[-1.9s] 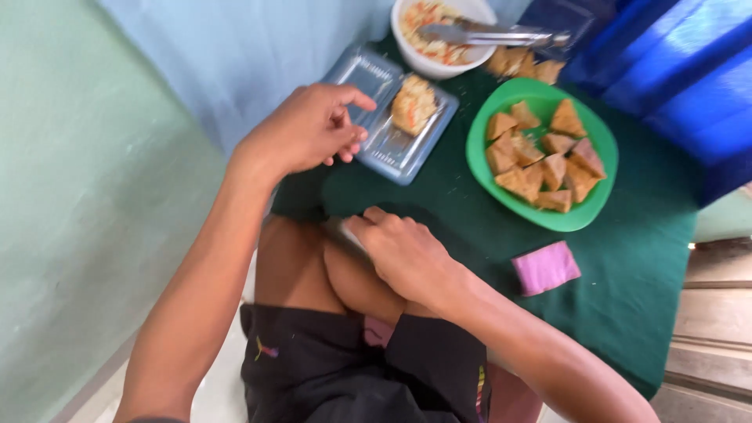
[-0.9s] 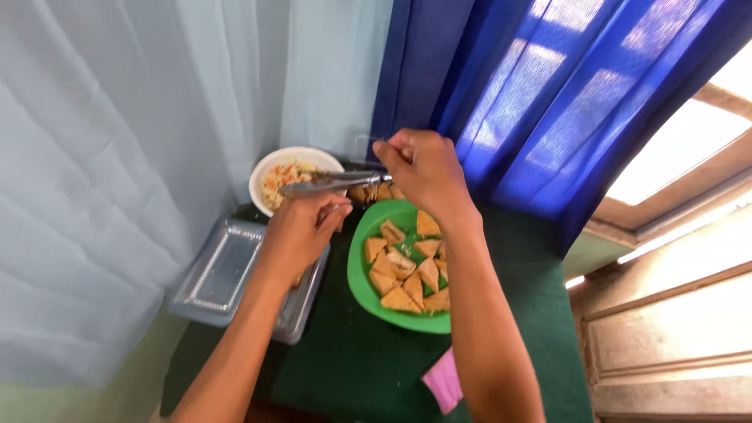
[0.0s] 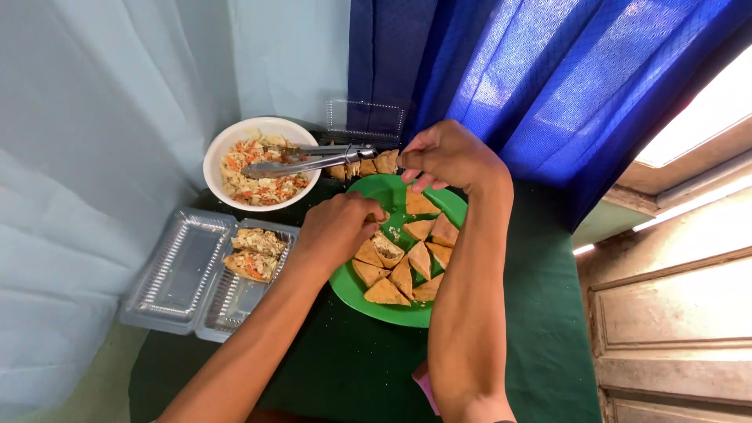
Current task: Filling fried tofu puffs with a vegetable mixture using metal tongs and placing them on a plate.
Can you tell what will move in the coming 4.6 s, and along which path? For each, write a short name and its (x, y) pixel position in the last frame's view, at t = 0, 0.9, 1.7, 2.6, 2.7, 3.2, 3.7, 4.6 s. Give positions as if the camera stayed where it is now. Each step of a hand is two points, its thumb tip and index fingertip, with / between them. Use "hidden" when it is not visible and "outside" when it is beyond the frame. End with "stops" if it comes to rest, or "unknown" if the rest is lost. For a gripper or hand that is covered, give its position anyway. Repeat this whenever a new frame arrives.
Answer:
metal tongs: (311, 160) (311, 160) hidden (298, 162) (292, 147) (312, 110) (304, 118) (309, 129)
fried tofu puff: hidden (290, 179) (257, 182) (239, 152) (239, 153) (233, 154) (225, 152) (215, 153)
left hand: (374, 226)/(378, 223) (269, 195)/(258, 156) (262, 195)/(248, 154) (251, 161)/(226, 144) (251, 165)/(226, 146) (237, 167)/(217, 144) (228, 157)/(199, 132) (226, 160)/(196, 137)
right hand: (399, 167)/(399, 167) (305, 171)/(304, 168) (269, 175)/(262, 167) (332, 165)/(335, 145) (316, 147)/(322, 130) (316, 102)/(332, 89) (304, 112)/(317, 100) (305, 118)/(324, 113)

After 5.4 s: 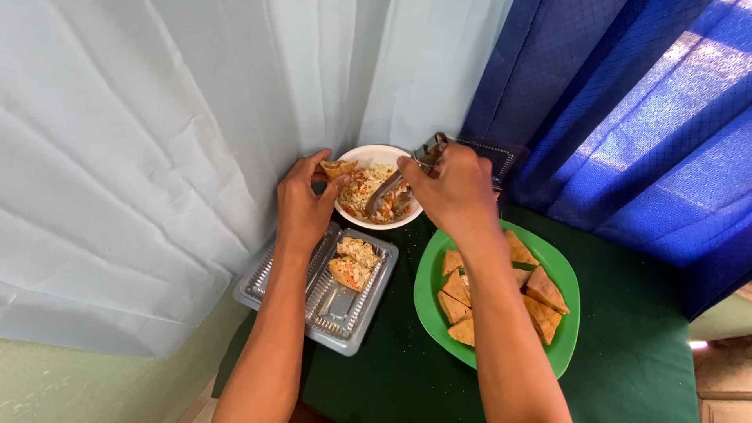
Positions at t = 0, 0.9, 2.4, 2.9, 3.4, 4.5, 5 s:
metal tongs: (403, 176) (411, 159) (413, 165) (414, 161) (401, 171) (407, 168) (452, 145)
right hand: (411, 165)/(427, 177) (402, 161)/(410, 150) (416, 165)/(417, 151) (418, 150)/(423, 144) (414, 174)/(409, 154) (411, 165)/(415, 148) (456, 139)/(460, 124)

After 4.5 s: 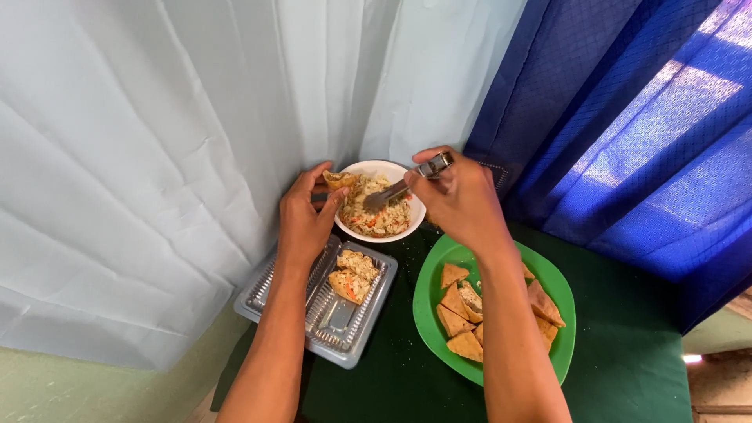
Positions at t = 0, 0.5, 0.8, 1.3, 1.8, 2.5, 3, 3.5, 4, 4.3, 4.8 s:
metal tongs: (407, 183) (451, 161) (444, 165) (424, 172) (459, 157) (427, 168) (425, 174) (419, 185) (427, 166) (406, 178) (442, 168)
fried tofu puff: (341, 180) (341, 182) (346, 182) (356, 186) (359, 189) (360, 191) (352, 184) stops
left hand: (344, 185)/(326, 162) (348, 189)/(331, 167) (352, 190)/(333, 170) (356, 196)/(342, 172) (356, 202)/(347, 174) (359, 206)/(352, 177) (353, 196)/(335, 174) (347, 188)/(329, 169) stops
right hand: (411, 180)/(415, 164) (454, 157)/(458, 142) (447, 163)/(449, 150) (423, 170)/(426, 155) (474, 149)/(476, 134) (431, 169)/(440, 141) (437, 161)/(446, 155) (428, 164)/(436, 168) (437, 155)/(446, 151) (419, 167)/(426, 159) (444, 160)/(447, 149)

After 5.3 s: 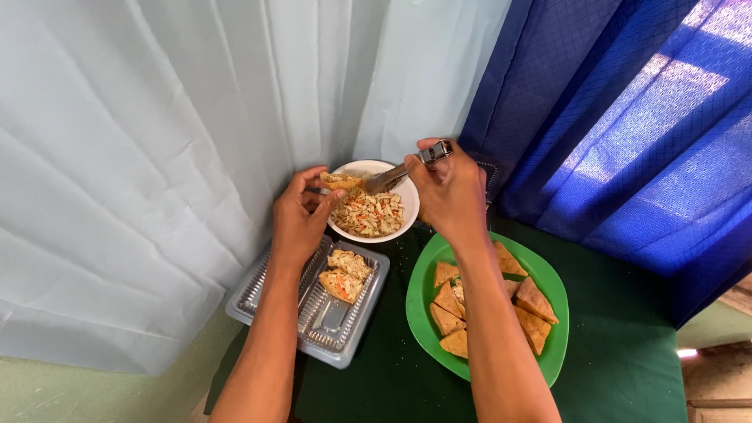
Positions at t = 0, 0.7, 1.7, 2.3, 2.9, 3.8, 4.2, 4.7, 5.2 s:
metal tongs: (407, 168) (447, 153) (428, 164) (422, 163) (440, 155) (435, 154) (411, 158) (417, 159) (435, 156)
left hand: (340, 191)/(323, 171) (348, 202)/(337, 174) (346, 202)/(340, 175) (350, 203)/(337, 182) (342, 203)/(335, 180) (337, 193)/(326, 165) stops
right hand: (411, 164)/(418, 151) (462, 141)/(468, 125) (428, 160)/(435, 135) (434, 153)/(446, 131) (449, 146)/(460, 131) (445, 147)/(455, 131) (425, 151)/(434, 133) (424, 154)/(436, 140) (449, 147)/(457, 134)

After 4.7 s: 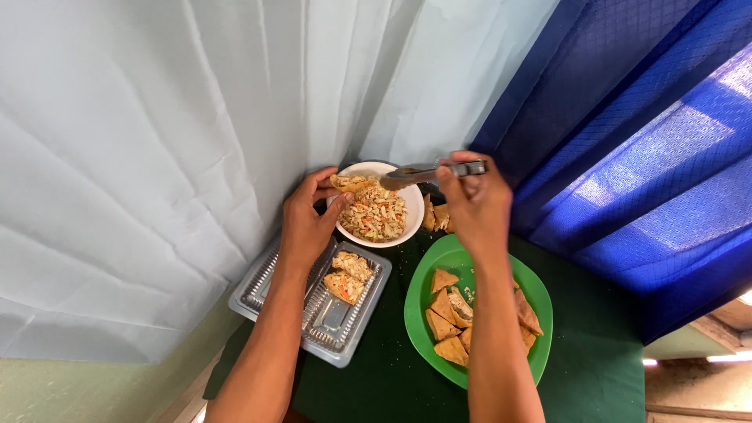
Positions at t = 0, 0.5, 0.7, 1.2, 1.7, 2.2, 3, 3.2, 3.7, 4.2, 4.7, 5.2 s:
metal tongs: (432, 174) (451, 174) (451, 172) (451, 174) (443, 183) (437, 179) (432, 186) (432, 187) (454, 180) (445, 181) stops
fried tofu puff: (351, 182) (355, 185) (359, 189) (356, 186) (354, 184) (363, 193) (364, 197) (363, 196) (361, 191) (365, 194) (366, 195) (351, 186)
left hand: (350, 195)/(336, 169) (351, 199)/(341, 169) (355, 201)/(346, 169) (351, 198)/(343, 169) (348, 197)/(338, 169) (361, 209)/(355, 176) (360, 210)/(356, 176) (359, 209)/(356, 175) (357, 207)/(351, 174) (360, 208)/(354, 176) (362, 208)/(356, 177) (349, 195)/(338, 169)
right hand: (440, 170)/(453, 156) (466, 167)/(474, 154) (471, 166)/(480, 152) (467, 166)/(478, 153) (454, 173)/(464, 162) (456, 173)/(466, 157) (445, 186)/(452, 163) (447, 186)/(454, 165) (469, 182)/(479, 159) (458, 181)/(468, 160) (451, 183)/(459, 161) (453, 170)/(468, 164)

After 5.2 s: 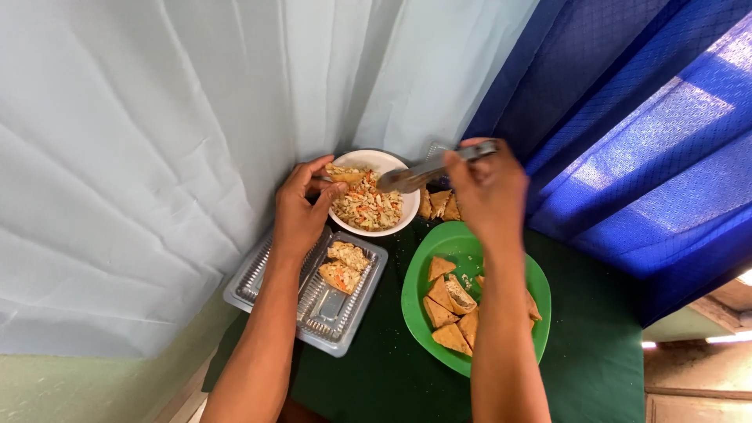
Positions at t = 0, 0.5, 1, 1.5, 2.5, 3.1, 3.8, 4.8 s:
metal tongs: (436, 167) (414, 161) (429, 170) (420, 187) (384, 189) (397, 167) (386, 175) (422, 174)
right hand: (446, 155)/(463, 148) (417, 157)/(431, 147) (439, 159)/(447, 155) (435, 172)/(445, 174) (395, 171)/(403, 170) (402, 168)/(406, 157) (394, 179)/(397, 164) (430, 179)/(430, 163)

